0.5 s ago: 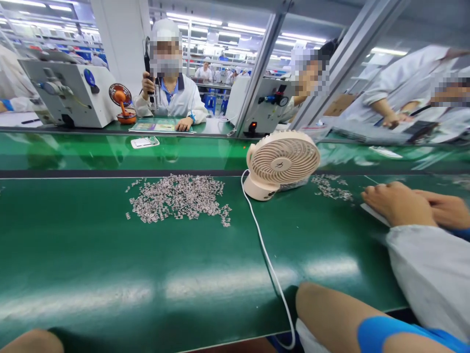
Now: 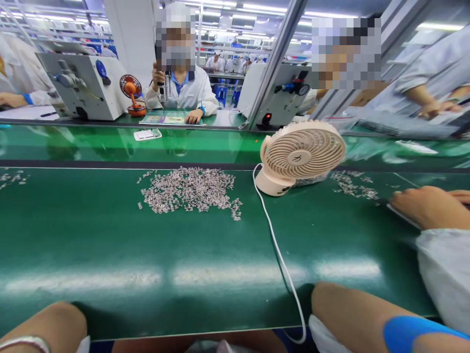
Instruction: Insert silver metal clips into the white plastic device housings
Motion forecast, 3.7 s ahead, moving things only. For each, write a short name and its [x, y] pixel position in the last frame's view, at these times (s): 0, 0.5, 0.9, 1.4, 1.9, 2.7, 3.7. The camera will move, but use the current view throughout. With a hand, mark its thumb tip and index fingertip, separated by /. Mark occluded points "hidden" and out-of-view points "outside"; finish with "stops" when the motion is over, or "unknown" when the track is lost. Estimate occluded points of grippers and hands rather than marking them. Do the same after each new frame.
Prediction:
right hand: [417, 159]/[420, 199] [232, 173]/[223, 175] [225, 201]/[217, 197] [238, 191]/[230, 188] [232, 191]/[229, 191] [233, 209]/[228, 209] [242, 191]/[236, 193]

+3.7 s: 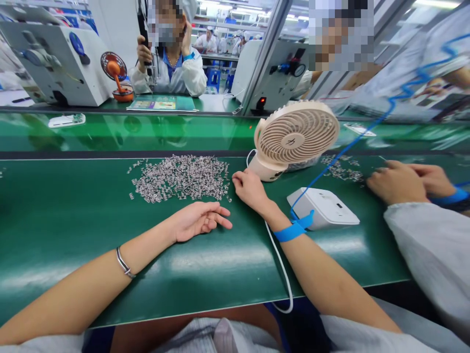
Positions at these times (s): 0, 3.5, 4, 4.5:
white plastic device housing: [323, 208] [323, 208] [323, 208] [221, 223]
right hand: [236, 178]/[230, 180] [443, 187]/[426, 190] [413, 166]/[419, 183] [271, 165]/[265, 167]

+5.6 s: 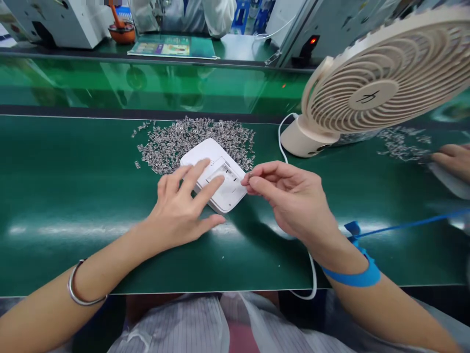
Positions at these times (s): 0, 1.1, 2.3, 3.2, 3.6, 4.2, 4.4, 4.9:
white plastic device housing: [214, 175] [208, 196] [210, 197] [210, 196] [209, 196] [214, 197] [216, 199] [174, 151]
left hand: [219, 212]/[219, 179] [228, 220]/[208, 207] [218, 205]/[216, 184] [224, 208]/[224, 182] [224, 209]/[225, 182] [219, 232]/[208, 164] [220, 233]/[215, 165] [185, 182]/[150, 115]
right hand: [248, 178]/[253, 177] [251, 176]/[244, 179] [232, 183]/[230, 188] [241, 185]/[225, 185] [241, 192]/[226, 191] [235, 186]/[226, 175] [236, 185]/[228, 179] [276, 156]/[284, 138]

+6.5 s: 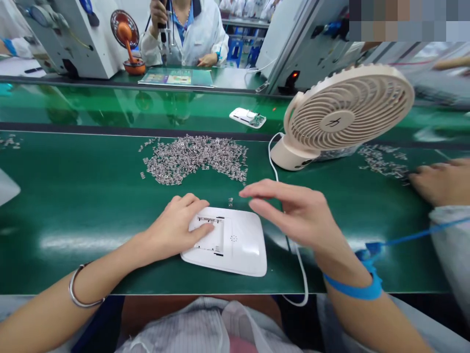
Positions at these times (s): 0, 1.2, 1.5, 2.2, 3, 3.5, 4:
white plastic device housing: [225, 240] [213, 203] [213, 218] [207, 221] [203, 224] stops
left hand: [212, 224]/[211, 210] [199, 221]/[207, 194] [216, 231]/[196, 207] [207, 224]/[212, 217] [201, 216]/[207, 199] [209, 206]/[205, 204] [209, 205]/[205, 205]
right hand: [250, 202]/[241, 199] [245, 184]/[244, 177] [241, 195]/[241, 180] [222, 234]/[207, 207] [224, 209]/[221, 217] [225, 211]/[220, 217] [232, 220]/[217, 216]

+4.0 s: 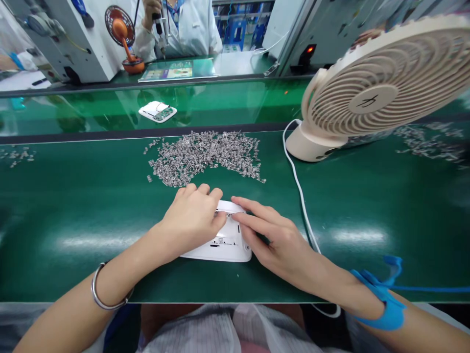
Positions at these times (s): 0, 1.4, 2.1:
white plastic device housing: [217, 232] [159, 232] hidden
left hand: [220, 208]/[215, 207] [168, 208]/[177, 206] [191, 194]/[192, 176]
right hand: [246, 224]/[229, 219] [248, 195]/[246, 197] [256, 180]/[250, 184]

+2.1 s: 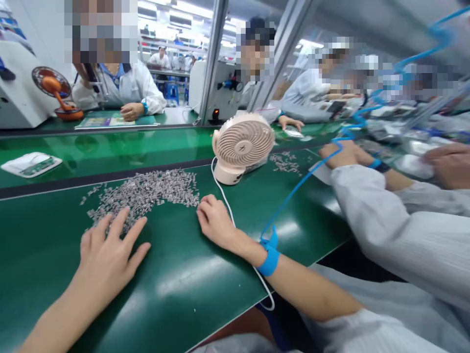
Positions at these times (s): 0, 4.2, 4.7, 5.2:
white plastic device housing: [323, 173] [323, 173] [323, 173] [270, 207]
right hand: [199, 211]/[196, 215] [170, 253]/[169, 252] [174, 251]/[174, 252] [256, 223]/[252, 223]

